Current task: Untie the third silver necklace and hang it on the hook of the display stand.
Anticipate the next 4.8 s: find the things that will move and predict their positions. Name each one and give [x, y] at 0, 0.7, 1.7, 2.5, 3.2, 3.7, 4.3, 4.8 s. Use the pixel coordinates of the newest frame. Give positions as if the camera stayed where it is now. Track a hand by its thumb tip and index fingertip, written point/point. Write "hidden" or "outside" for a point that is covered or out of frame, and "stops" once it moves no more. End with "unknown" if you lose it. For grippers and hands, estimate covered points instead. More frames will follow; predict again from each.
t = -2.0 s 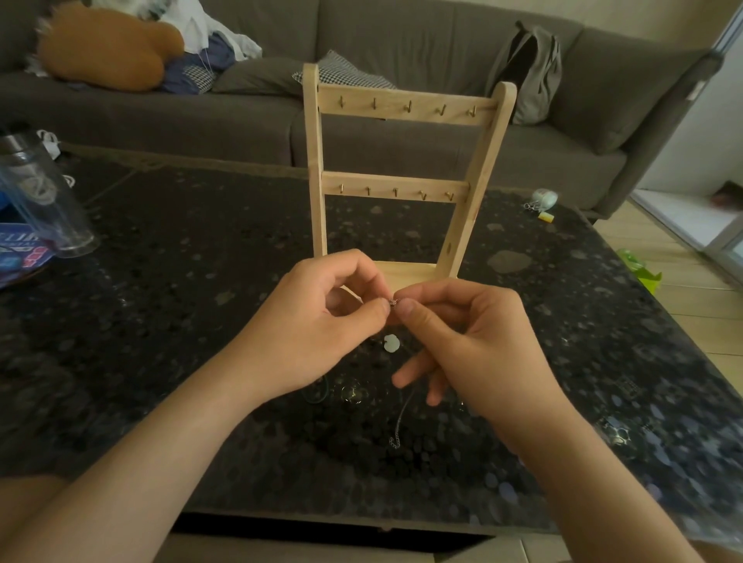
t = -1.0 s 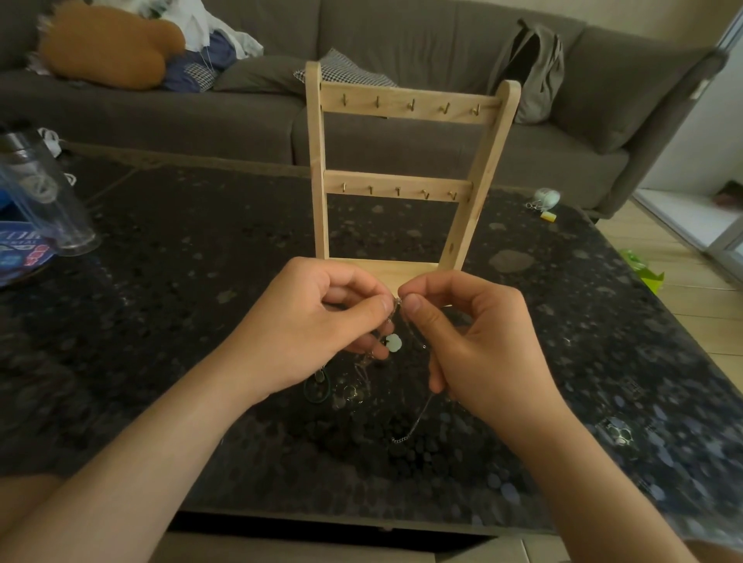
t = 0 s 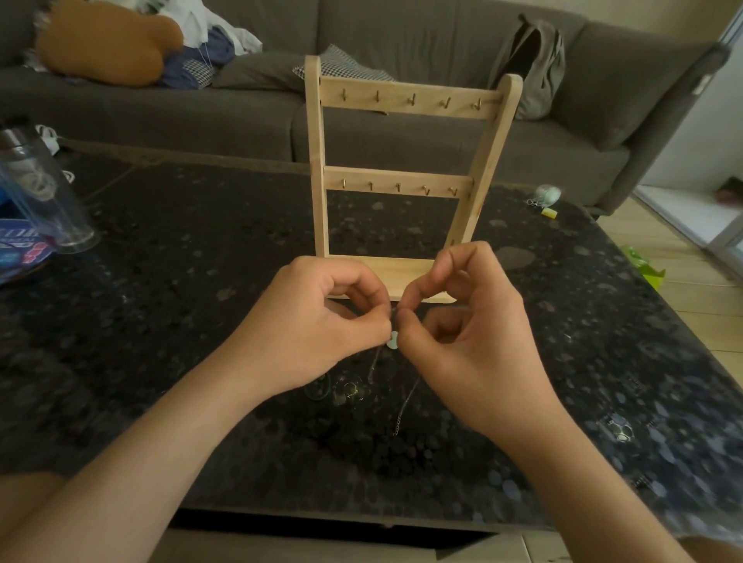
silver chain necklace with letter pendant: [394, 312] [389, 314] [395, 315] [389, 305] [383, 328] [379, 343] [394, 310] [392, 301]
left hand: [385, 319]/[390, 319] [384, 322]/[386, 321] [380, 318]/[377, 333] [385, 311]/[384, 319] [386, 331]/[378, 355] [383, 313]/[379, 341] [393, 301]/[396, 324] [381, 294]/[380, 318]
right hand: [406, 324]/[434, 291] [398, 319]/[413, 294] [418, 314]/[414, 304] [395, 310]/[397, 320] [378, 338]/[393, 334] [382, 325]/[397, 335] [400, 305]/[397, 322] [395, 311]/[400, 323]

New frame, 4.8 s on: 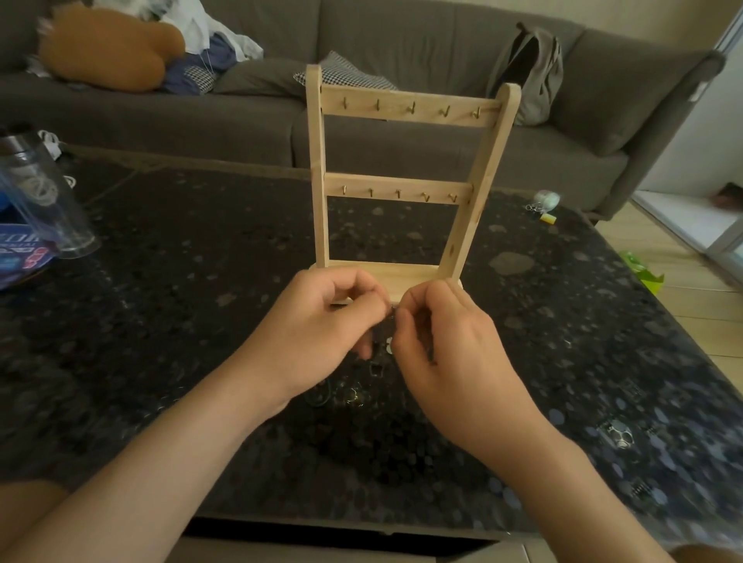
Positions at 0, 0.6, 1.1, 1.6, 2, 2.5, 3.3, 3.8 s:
silver chain necklace with letter pendant: [392, 308] [390, 309] [378, 296] [387, 303] [385, 312] [393, 313] [387, 301] [385, 300]
left hand: [381, 301]/[380, 325] [362, 280]/[361, 304] [353, 289]/[340, 287] [364, 282]/[388, 299] [372, 281]/[388, 309] [381, 312]/[399, 320] [374, 309]/[389, 290] [373, 311]/[393, 273]
right hand: [395, 318]/[400, 329] [413, 314]/[413, 330] [429, 286]/[413, 295] [434, 295]/[415, 289] [437, 295]/[421, 287] [433, 289]/[422, 283] [404, 299]/[391, 306] [399, 309]/[387, 326]

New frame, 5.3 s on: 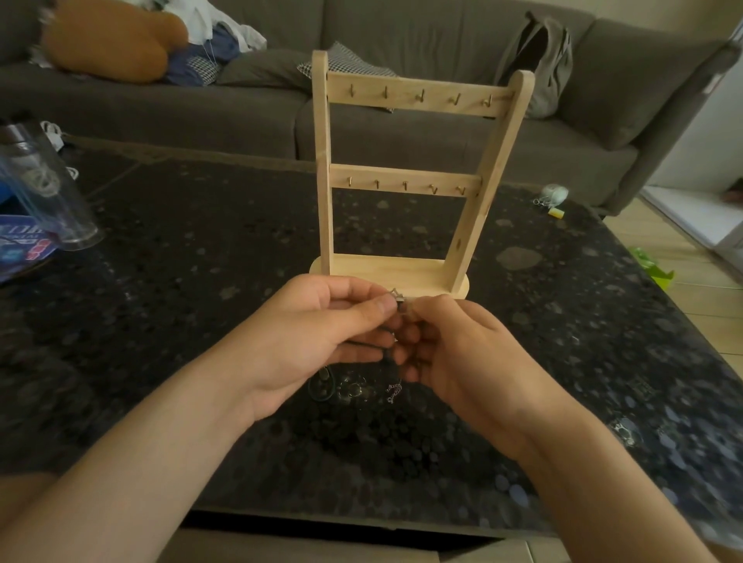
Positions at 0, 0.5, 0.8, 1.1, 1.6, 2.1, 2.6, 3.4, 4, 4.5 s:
silver chain necklace with letter pendant: [399, 298] [400, 295] [400, 297] [396, 293] [397, 289] [406, 282] [416, 285] [409, 279] stops
left hand: [385, 308]/[396, 313] [374, 303]/[396, 300] [380, 306]/[402, 296] [375, 295]/[393, 289] [375, 298]/[395, 294] [382, 298]/[400, 294] [378, 302]/[399, 300] [386, 302]/[403, 304] [388, 299]/[408, 285] [382, 291]/[397, 285]
right hand: [412, 312]/[389, 332] [417, 298]/[393, 308] [420, 296]/[393, 312] [416, 301]/[407, 311] [414, 293]/[403, 307] [429, 274]/[415, 283] [437, 274]/[427, 275] [423, 292]/[429, 282] [416, 299]/[412, 289] [409, 297]/[395, 306]

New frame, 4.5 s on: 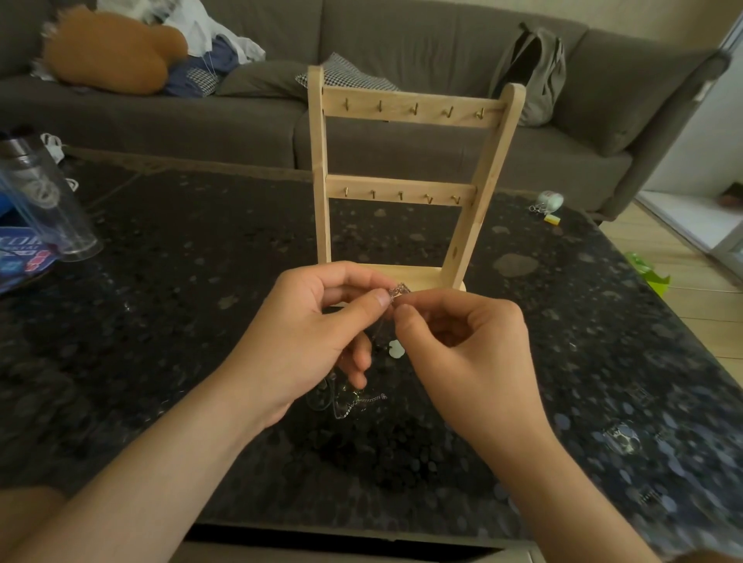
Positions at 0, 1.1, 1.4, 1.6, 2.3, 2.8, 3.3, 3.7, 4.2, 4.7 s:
silver chain necklace with letter pendant: [399, 291] [401, 300] [396, 304] [398, 303] [406, 293] [404, 295] [408, 288] [398, 303] [389, 309] [391, 312]
left hand: [378, 301]/[393, 295] [378, 310]/[389, 309] [381, 309]/[393, 324] [387, 312]/[395, 317] [378, 305]/[403, 303] [380, 307]/[415, 298] [395, 316]/[401, 289] [382, 307]/[387, 282] [375, 294]/[381, 290] [373, 295]/[384, 291]
right hand: [404, 306]/[391, 316] [408, 305]/[401, 273] [405, 310]/[395, 310] [405, 307]/[396, 298] [415, 294]/[407, 281] [420, 293]/[414, 279] [408, 298]/[409, 283] [423, 294]/[429, 285] [403, 312]/[404, 297] [417, 293]/[421, 286]

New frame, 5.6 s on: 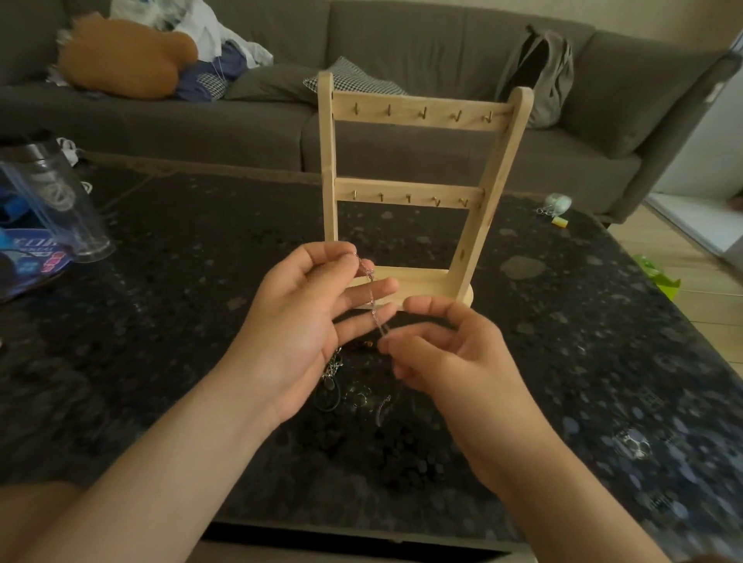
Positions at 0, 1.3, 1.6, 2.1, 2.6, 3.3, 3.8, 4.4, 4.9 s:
silver chain necklace with letter pendant: [373, 300] [366, 283] [366, 306] [387, 300] [353, 303] [366, 331] [383, 330] [386, 319] [382, 322]
left hand: [350, 258]/[359, 251] [340, 258]/[348, 250] [353, 277]/[361, 270] [360, 272]/[383, 285] [342, 271]/[357, 279] [356, 299]/[383, 280] [376, 334]/[391, 297] [381, 326]/[391, 330] [380, 314]/[399, 324]
right hand: [393, 340]/[401, 307] [386, 323]/[390, 310] [393, 311]/[389, 319] [417, 300]/[399, 310] [407, 318]/[401, 349] [391, 334]/[392, 340] [397, 332]/[394, 319] [419, 318]/[420, 313] [392, 328]/[384, 325]

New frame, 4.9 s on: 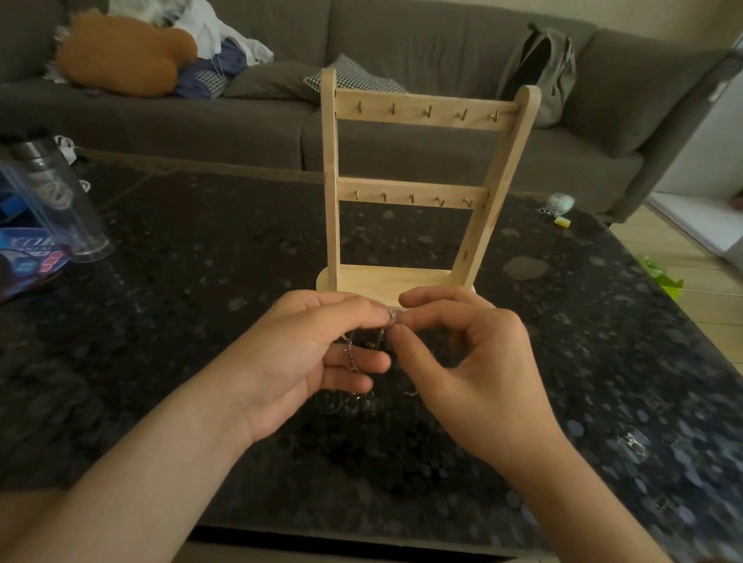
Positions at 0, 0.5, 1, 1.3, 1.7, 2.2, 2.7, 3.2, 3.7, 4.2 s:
silver chain necklace with letter pendant: [387, 325] [393, 330] [396, 331] [401, 327] [403, 329] [399, 348] [387, 382] [389, 376] [393, 369] [395, 368]
left hand: [384, 317]/[403, 327] [386, 329]/[398, 346] [395, 330]/[405, 333] [403, 331]/[412, 338] [394, 327]/[399, 335] [392, 334]/[398, 335] [390, 354]/[399, 350] [386, 344]/[399, 349] [391, 331]/[404, 337] [395, 332]/[406, 332]
right hand: [397, 332]/[389, 329] [411, 324]/[403, 327] [418, 312]/[412, 301] [417, 313]/[416, 298] [411, 333]/[443, 301] [405, 341]/[440, 298] [398, 353]/[426, 321] [400, 351]/[435, 304] [399, 343]/[436, 296] [402, 335]/[443, 292]

